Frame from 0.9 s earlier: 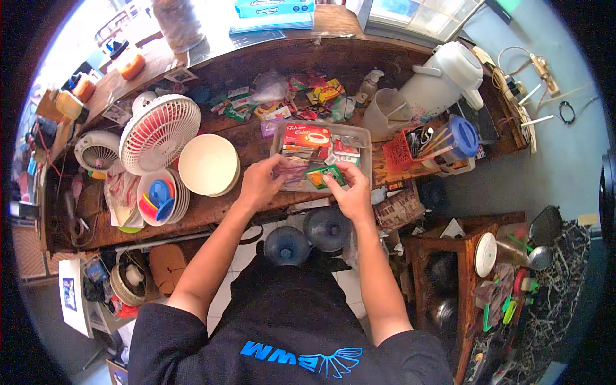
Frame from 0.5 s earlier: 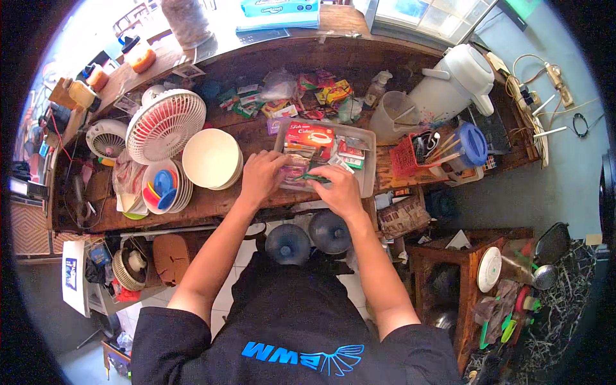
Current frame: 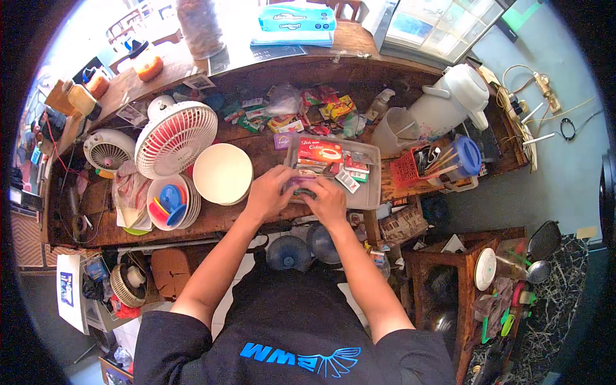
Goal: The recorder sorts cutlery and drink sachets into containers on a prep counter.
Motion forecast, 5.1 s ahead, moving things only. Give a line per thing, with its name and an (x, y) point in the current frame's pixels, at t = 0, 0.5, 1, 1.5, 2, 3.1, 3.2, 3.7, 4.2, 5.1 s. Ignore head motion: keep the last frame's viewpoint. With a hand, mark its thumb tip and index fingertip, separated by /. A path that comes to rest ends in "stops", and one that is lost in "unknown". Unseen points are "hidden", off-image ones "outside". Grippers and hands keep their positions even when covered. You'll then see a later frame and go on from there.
dark red and black drink sachet: hidden (321, 127) (320, 129) (336, 109) (363, 125) (380, 168) (386, 178) (365, 191) (351, 187) (334, 190)
dark brown drink sachet: hidden hidden hidden hidden hidden (318, 134) (340, 161) (337, 183) (339, 185) (335, 181)
left hand: (296, 188)/(297, 177) (299, 175)/(297, 171) (305, 117)/(304, 117) (303, 117)/(301, 115) (298, 110)/(305, 105) (308, 119)/(313, 114) (327, 145)/(334, 142) (331, 173)/(336, 172) (334, 177)/(334, 172) (295, 112)/(275, 93)
right hand: (305, 197)/(304, 186) (337, 161)/(337, 156) (328, 130)/(333, 128) (336, 126)/(338, 124) (376, 135)/(386, 125) (394, 174)/(398, 169) (401, 181)/(406, 176) (376, 190)/(379, 185) (347, 188)/(352, 183) (356, 182)/(366, 173)

